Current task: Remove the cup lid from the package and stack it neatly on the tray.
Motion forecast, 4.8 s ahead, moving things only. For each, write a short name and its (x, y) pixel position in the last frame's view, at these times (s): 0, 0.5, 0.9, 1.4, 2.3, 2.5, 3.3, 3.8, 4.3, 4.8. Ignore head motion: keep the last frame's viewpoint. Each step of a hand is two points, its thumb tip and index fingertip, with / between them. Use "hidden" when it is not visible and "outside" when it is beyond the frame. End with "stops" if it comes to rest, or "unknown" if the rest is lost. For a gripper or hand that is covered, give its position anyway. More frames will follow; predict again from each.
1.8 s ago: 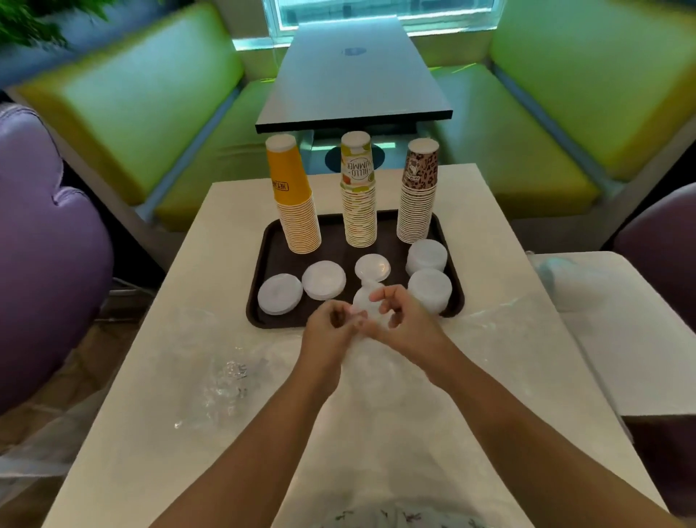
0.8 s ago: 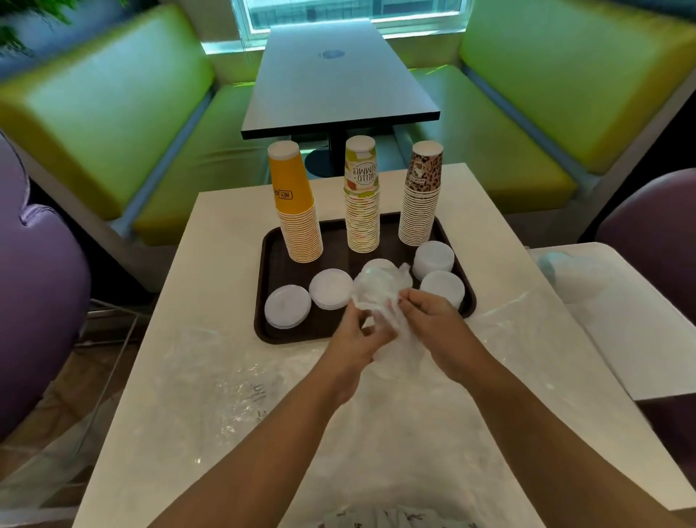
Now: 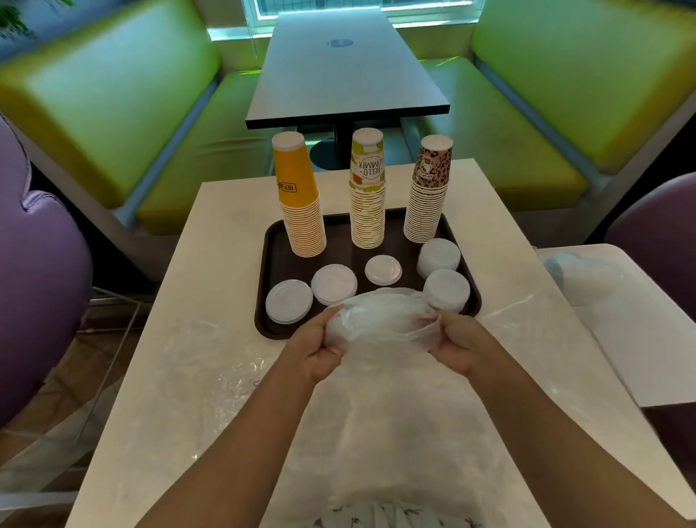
clear plastic lid bag: (383, 337) (372, 352) (377, 353) (372, 345) (365, 355) (366, 359) (380, 353) (378, 359) (370, 382) (370, 382)
small stack of white lids: hidden hidden hidden hidden (360, 359) (360, 361) (366, 366) (369, 358) (350, 339) (357, 350)
left hand: (350, 308)/(360, 308) (353, 336)/(358, 323) (358, 339)/(366, 325) (346, 332)/(361, 325) (341, 363)/(346, 329) (338, 375)/(348, 345) (387, 390)/(364, 333) (388, 375)/(371, 325) (373, 364)/(356, 321) (380, 372)/(367, 326)
right hand: (418, 311)/(406, 301) (404, 328)/(398, 332) (421, 322)/(420, 304) (364, 378)/(362, 319) (373, 398)/(381, 382) (377, 367)/(378, 364) (363, 386)/(379, 354) (382, 343)/(386, 341) (387, 340)/(379, 355) (372, 337)/(368, 344)

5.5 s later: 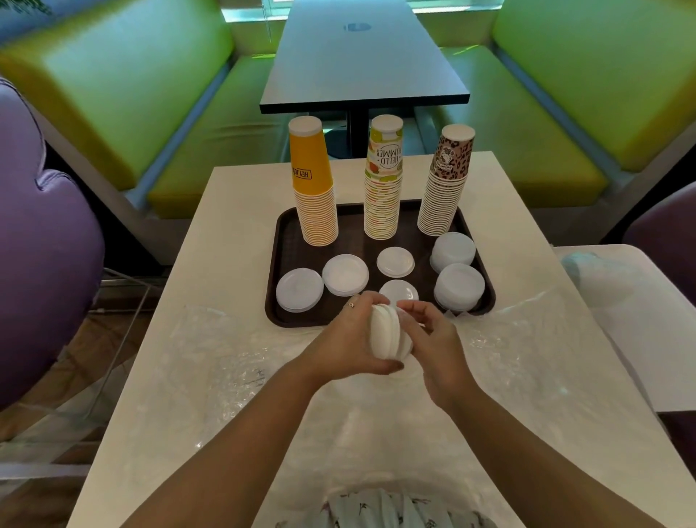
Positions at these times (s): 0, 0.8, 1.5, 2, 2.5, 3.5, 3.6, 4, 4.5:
small stack of white lids: (389, 332) (405, 315) (416, 304) (409, 304) (417, 309) (456, 280) (457, 276) stops
white cup lid: hidden hidden hidden hidden (384, 301) (409, 296) stops
left hand: (403, 364)/(390, 300) (423, 319)/(400, 261) (401, 297)/(402, 290) (395, 291)/(396, 287) (380, 291)/(374, 280) (399, 277)/(396, 267) (407, 281)/(398, 268) (426, 307)/(427, 273) (421, 300)/(422, 274)
right hand: (398, 309)/(399, 301) (404, 287)/(378, 290) (409, 287)/(419, 268) (398, 289)/(410, 268) (405, 290)/(408, 278) (450, 250)/(455, 256) (455, 247)/(453, 254) stops

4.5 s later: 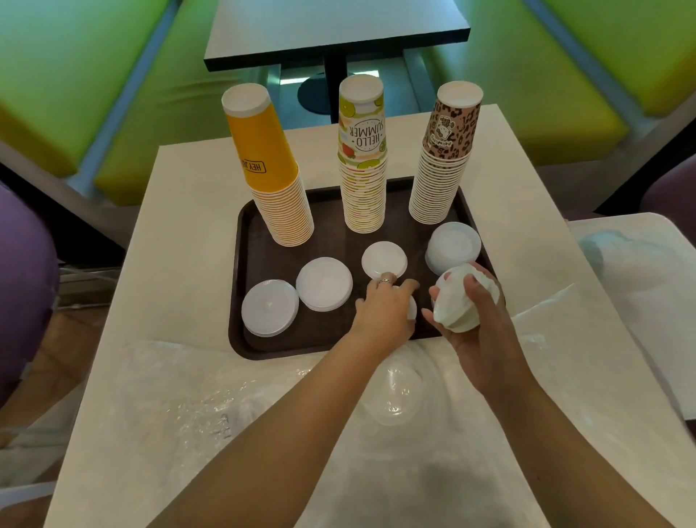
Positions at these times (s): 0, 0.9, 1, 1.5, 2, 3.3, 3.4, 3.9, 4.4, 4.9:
small stack of white lids: (464, 298) (434, 301) (433, 300) (435, 315) (427, 320) (421, 301) (419, 297) (429, 281) (429, 262) (471, 242)
white cup lid: (401, 306) (388, 314) stops
left hand: (415, 316)/(416, 280) (417, 285)/(419, 286) (405, 282)/(410, 282) (417, 313)/(425, 310) (406, 290)/(418, 295) (436, 320)/(416, 276) (427, 312)/(415, 274) (403, 258)/(389, 217) (402, 280)/(403, 226) (400, 280)/(393, 229)
right hand: (468, 281)/(460, 260) (434, 275)/(426, 259) (440, 275)/(431, 258) (422, 298)/(417, 265) (403, 322)/(418, 268) (426, 269)/(425, 254) (428, 269)/(422, 255) (422, 247)/(414, 241) (419, 233)/(415, 227) (480, 198)/(468, 200)

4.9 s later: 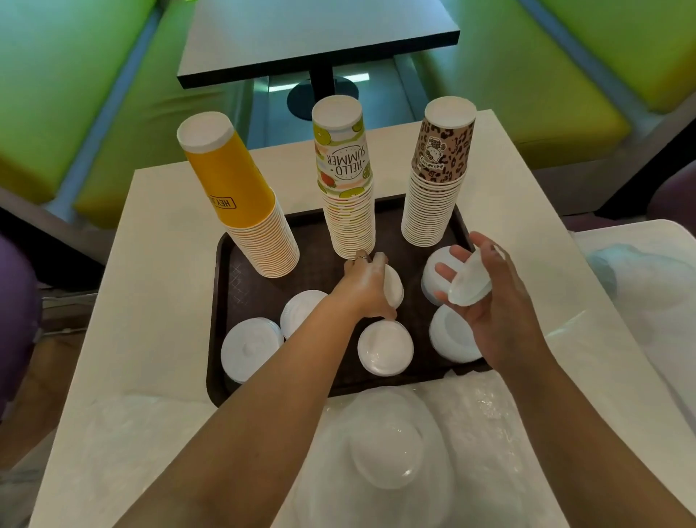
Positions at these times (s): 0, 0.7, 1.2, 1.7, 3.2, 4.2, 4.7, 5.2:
small stack of white lids: (471, 280) (396, 330) (380, 343) (379, 346) (380, 368) stops
small stack of white lids: (386, 450) (386, 450) (386, 450) (386, 450) (391, 451) (360, 402) (409, 426) (466, 361)
white cup lid: hidden hidden hidden hidden hidden hidden (367, 425) (358, 340)
left hand: (395, 314)/(386, 255) (402, 311)/(415, 271) (367, 299)/(365, 273) (368, 346)/(358, 315) (402, 485)/(374, 414) (362, 426)/(339, 380) (414, 457)/(392, 392) (386, 359)/(349, 298)
right hand: (479, 239)/(465, 229) (365, 362)/(389, 283) (347, 365)/(383, 298) (386, 357)/(395, 312) (386, 480)/(388, 417) (399, 434)/(419, 387) (421, 413)/(401, 355) (470, 344)/(461, 308)

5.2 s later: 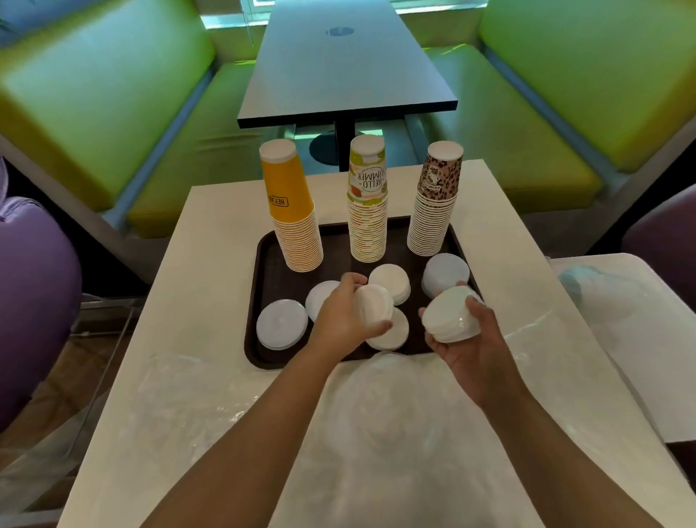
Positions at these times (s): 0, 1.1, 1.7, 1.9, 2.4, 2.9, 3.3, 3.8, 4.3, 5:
small stack of white lids: (452, 315) (462, 298) (462, 301) (458, 302) (457, 305) (457, 304) (432, 305) (437, 297) (449, 295) (397, 304)
white cup lid: (372, 306) (395, 321) (399, 322) (399, 320) (401, 317) (399, 316) (397, 316) stops
white cup lid: hidden hidden hidden hidden hidden hidden (420, 299) (391, 263) (394, 273) (390, 273)
left hand: (393, 320)/(367, 276) (407, 341)/(397, 295) (418, 336)/(396, 297) (416, 331)/(398, 291) (421, 331)/(400, 289) (418, 331)/(394, 282) (434, 326)/(423, 260) (405, 273)/(381, 232) (406, 290)/(392, 247) (380, 287)/(375, 282)
right hand: (454, 294)/(450, 283) (480, 288)/(462, 269) (479, 288)/(462, 270) (473, 291)/(457, 274) (470, 292)/(455, 278) (472, 289)/(454, 280) (441, 289)/(432, 281) (443, 283)/(446, 274) (458, 285)/(460, 274) (404, 295)/(407, 272)

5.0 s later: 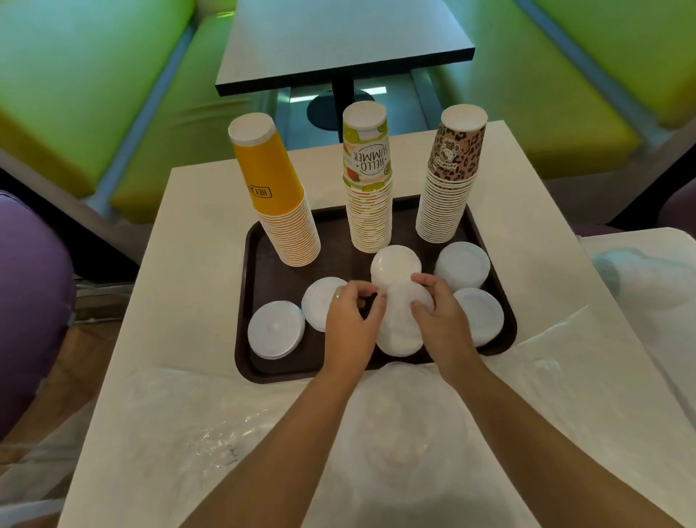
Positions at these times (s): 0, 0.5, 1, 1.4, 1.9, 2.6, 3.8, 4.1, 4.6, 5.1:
small stack of white lids: (405, 308) (399, 316) (399, 324) (399, 322) (400, 321) (399, 319) (400, 331) (404, 329) (400, 323) (398, 325)
left hand: (384, 290)/(379, 283) (384, 298)/(377, 305) (381, 304)/(382, 291) (390, 299)/(388, 296) (387, 296)/(385, 290) (386, 298)/(386, 289) (380, 313)/(362, 292) (399, 336)/(384, 299) (390, 317)/(386, 297) (383, 307)/(386, 297)
right hand: (412, 297)/(416, 270) (406, 312)/(411, 282) (400, 325)/(415, 287) (400, 318)/(411, 289) (402, 312)/(418, 284) (399, 321)/(420, 291) (403, 338)/(424, 299) (407, 349)/(432, 313) (402, 333)/(423, 303) (392, 340)/(410, 294)

